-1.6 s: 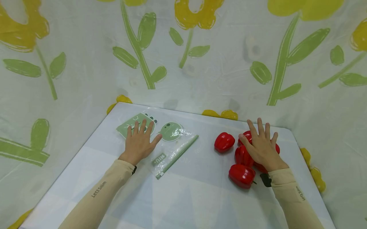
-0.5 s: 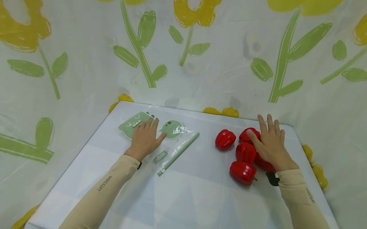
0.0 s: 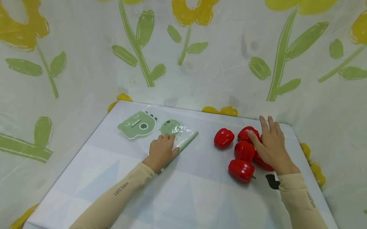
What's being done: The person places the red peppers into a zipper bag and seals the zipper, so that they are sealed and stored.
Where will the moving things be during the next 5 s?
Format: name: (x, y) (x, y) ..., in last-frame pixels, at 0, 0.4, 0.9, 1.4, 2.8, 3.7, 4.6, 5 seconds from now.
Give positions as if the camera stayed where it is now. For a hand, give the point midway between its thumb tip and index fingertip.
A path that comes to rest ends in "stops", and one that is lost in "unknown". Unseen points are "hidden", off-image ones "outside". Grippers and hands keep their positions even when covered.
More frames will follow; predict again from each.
red bell pepper: (241, 170) (241, 170) (241, 170) (240, 170) (220, 151) (190, 140) (186, 143) (185, 144)
left hand: (173, 143) (176, 150) (173, 151) (172, 151) (173, 146) (175, 144) (177, 137) (177, 136)
right hand: (255, 125) (256, 128) (237, 152) (235, 166) (220, 149) (196, 138) (191, 138) (191, 139)

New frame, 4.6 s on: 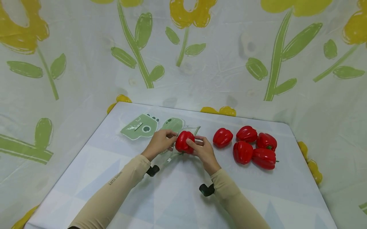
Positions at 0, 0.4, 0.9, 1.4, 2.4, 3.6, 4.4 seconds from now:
red bell pepper: (185, 142) (184, 144) (183, 142) (181, 143) (172, 145) (166, 144) (166, 144)
right hand: (191, 138) (190, 139) (188, 140) (186, 141) (175, 144) (217, 140) (241, 147)

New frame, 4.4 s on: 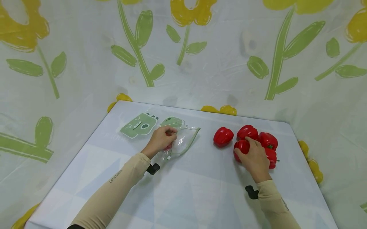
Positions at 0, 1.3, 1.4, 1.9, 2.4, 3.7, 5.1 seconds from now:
red bell pepper: (243, 150) (240, 148) (241, 147) (241, 140) (233, 136) (201, 138) (182, 142)
right hand: (241, 147) (241, 145) (242, 143) (245, 135) (239, 131) (206, 134) (189, 137)

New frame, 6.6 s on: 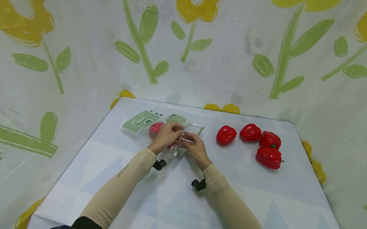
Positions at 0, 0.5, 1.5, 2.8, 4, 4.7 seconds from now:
right hand: (182, 138) (181, 139) (200, 134) (233, 133) (232, 132) (227, 132)

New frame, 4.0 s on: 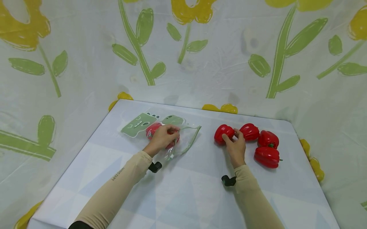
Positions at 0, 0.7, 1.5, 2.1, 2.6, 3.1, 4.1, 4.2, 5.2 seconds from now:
red bell pepper: (224, 134) (218, 134) (205, 137) (193, 140) (187, 140) (183, 141) (174, 140) (172, 140) (170, 141)
right hand: (230, 132) (224, 132) (211, 135) (197, 137) (191, 136) (189, 139) (180, 140) (179, 141) (186, 139)

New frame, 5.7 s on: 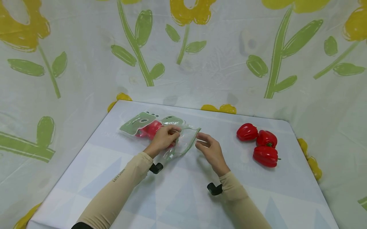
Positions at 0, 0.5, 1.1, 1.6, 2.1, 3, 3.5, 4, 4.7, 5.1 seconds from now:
red bell pepper: (265, 156) (265, 156) (265, 156) (265, 156) (266, 156) (264, 155) (265, 156) (266, 157) (263, 157) (258, 154)
right hand: (196, 139) (208, 139) (226, 142) (249, 142) (261, 150) (263, 156) (266, 156) (267, 157) (266, 157) (261, 151)

